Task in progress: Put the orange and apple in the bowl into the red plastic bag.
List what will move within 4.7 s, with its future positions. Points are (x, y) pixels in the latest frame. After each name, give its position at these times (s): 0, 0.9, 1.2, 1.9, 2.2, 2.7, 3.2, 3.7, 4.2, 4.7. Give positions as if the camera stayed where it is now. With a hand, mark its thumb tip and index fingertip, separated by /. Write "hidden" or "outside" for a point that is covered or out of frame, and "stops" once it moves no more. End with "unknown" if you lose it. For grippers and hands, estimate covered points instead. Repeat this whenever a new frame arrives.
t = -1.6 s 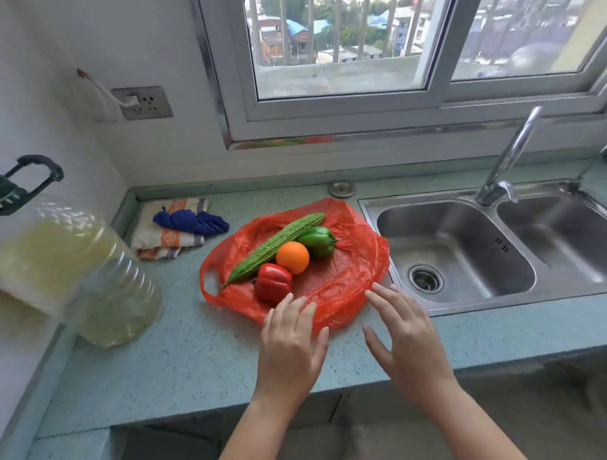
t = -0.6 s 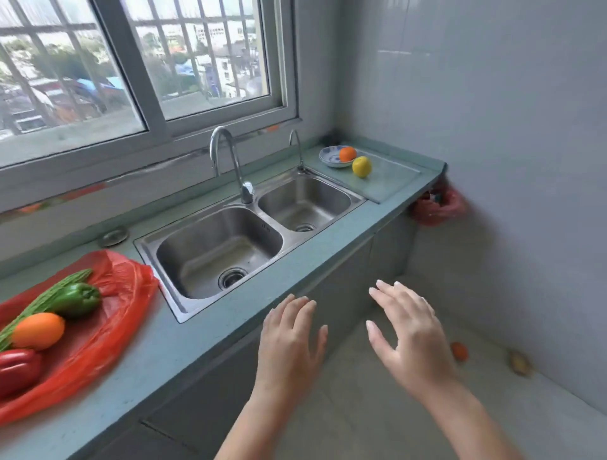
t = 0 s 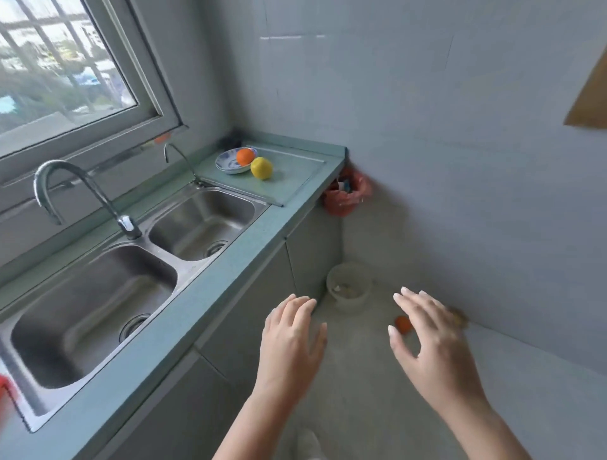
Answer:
orange with green stem spot: (246, 156) (246, 156) (246, 156) (246, 156) (246, 156) (246, 156) (245, 155) (234, 147) (215, 147) (204, 170)
yellow apple: (262, 168) (262, 168) (262, 168) (262, 168) (262, 168) (260, 168) (260, 167) (257, 162) (243, 142) (232, 150)
left hand: (321, 322)/(313, 305) (257, 200)/(255, 199) (250, 181)/(247, 181) (246, 150)/(240, 151) (244, 153)/(237, 149) (246, 153)/(235, 149) (251, 156)/(238, 150) (242, 149)/(227, 143) (227, 151)/(207, 141) (221, 172)/(193, 167)
right hand: (392, 325)/(394, 296) (284, 187)/(288, 181) (275, 168)/(279, 163) (263, 149)/(265, 150) (257, 151)/(259, 152) (254, 164)/(254, 156) (253, 163)/(253, 156) (251, 160)/(251, 151) (239, 136)/(236, 133) (230, 147)/(223, 139)

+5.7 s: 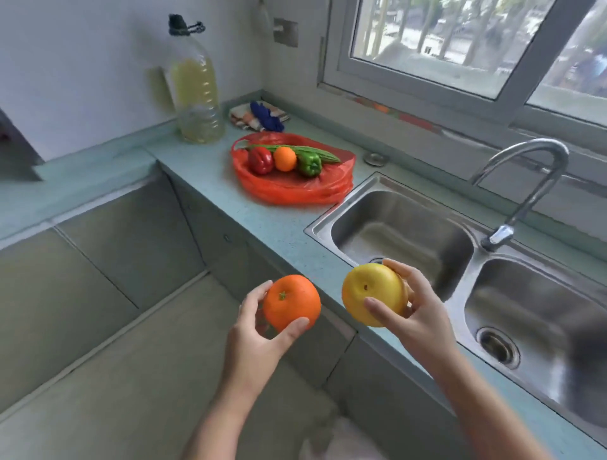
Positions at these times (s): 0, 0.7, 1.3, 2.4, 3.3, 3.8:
orange with green stem spot: (291, 304) (206, 198) (223, 169) (279, 159) (296, 175) (292, 171)
yellow apple: (374, 294) (259, 178) (267, 159) (304, 165) (318, 171) (318, 171)
left hand: (312, 323)/(279, 282) (214, 201)/(196, 183) (225, 166)/(218, 158) (276, 153)/(281, 148) (292, 180)/(297, 157) (294, 168)/(299, 155)
right hand: (364, 306)/(377, 262) (249, 176)/(265, 161) (258, 151)/(278, 148) (295, 156)/(317, 155) (310, 164)/(331, 160) (307, 165)/(329, 158)

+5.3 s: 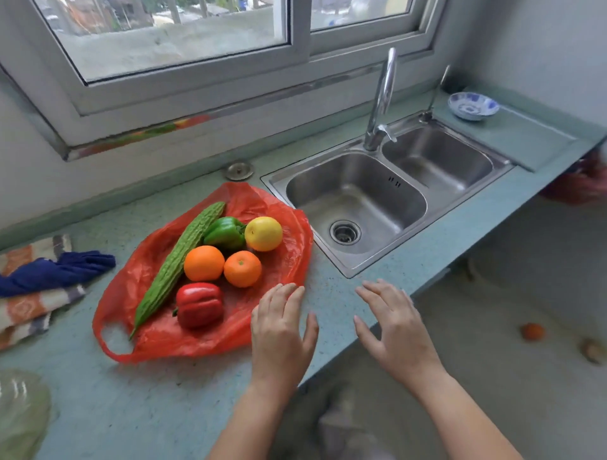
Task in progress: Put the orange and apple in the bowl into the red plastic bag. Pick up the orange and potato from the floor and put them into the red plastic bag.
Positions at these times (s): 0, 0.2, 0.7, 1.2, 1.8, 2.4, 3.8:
left hand: (310, 310)/(302, 289) (356, 326)/(349, 302) (602, 363)/(586, 337) outside outside outside (566, 329)/(555, 323)
right hand: (357, 315)/(356, 290) (409, 337)/(409, 310) outside outside outside outside (604, 345)/(606, 340)

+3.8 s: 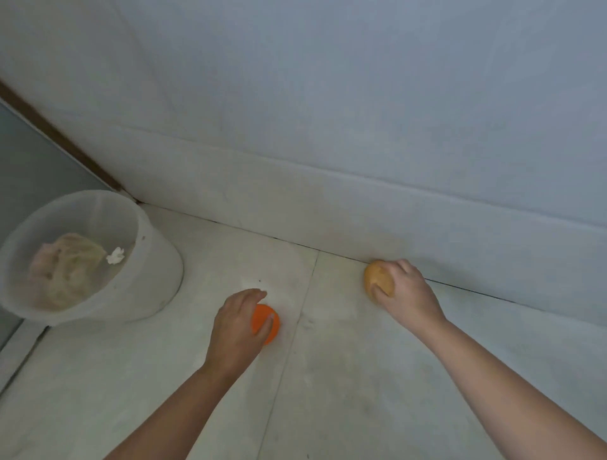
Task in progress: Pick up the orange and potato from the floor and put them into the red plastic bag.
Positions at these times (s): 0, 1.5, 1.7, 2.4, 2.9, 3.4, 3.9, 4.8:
smooth round orange: (263, 323) (262, 333) (254, 331) (162, 301) hidden hidden hidden hidden
potato: (378, 281) (364, 279) (351, 290) (382, 229) hidden hidden hidden hidden
left hand: (271, 314)/(265, 298) (277, 338)/(257, 308) (270, 332)/(246, 309) (196, 279)/(136, 242) unknown
right hand: (372, 284)/(378, 264) (352, 291)/(362, 263) (342, 307)/(348, 274) (351, 265)/(382, 181) unknown

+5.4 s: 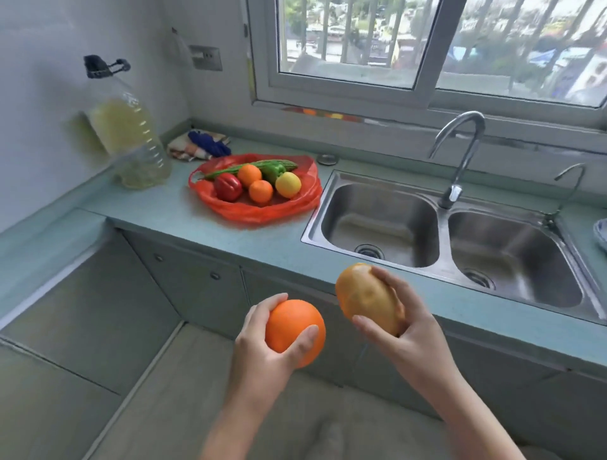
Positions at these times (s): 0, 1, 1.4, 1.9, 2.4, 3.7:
smooth round orange: (295, 333) (253, 173) (232, 152) (234, 151) (249, 149) (255, 150)
potato: (370, 301) (300, 173) (270, 153) (266, 153) (294, 160) (291, 166)
left hand: (315, 338)/(293, 295) (265, 171)/(250, 161) (244, 152)/(232, 141) (244, 153)/(235, 140) (256, 151)/(251, 139) (261, 154)/(256, 140)
right hand: (353, 325)/(366, 269) (290, 184)/(299, 160) (262, 162)/(269, 141) (258, 161)/(267, 143) (288, 167)/(295, 151) (287, 169)/(291, 158)

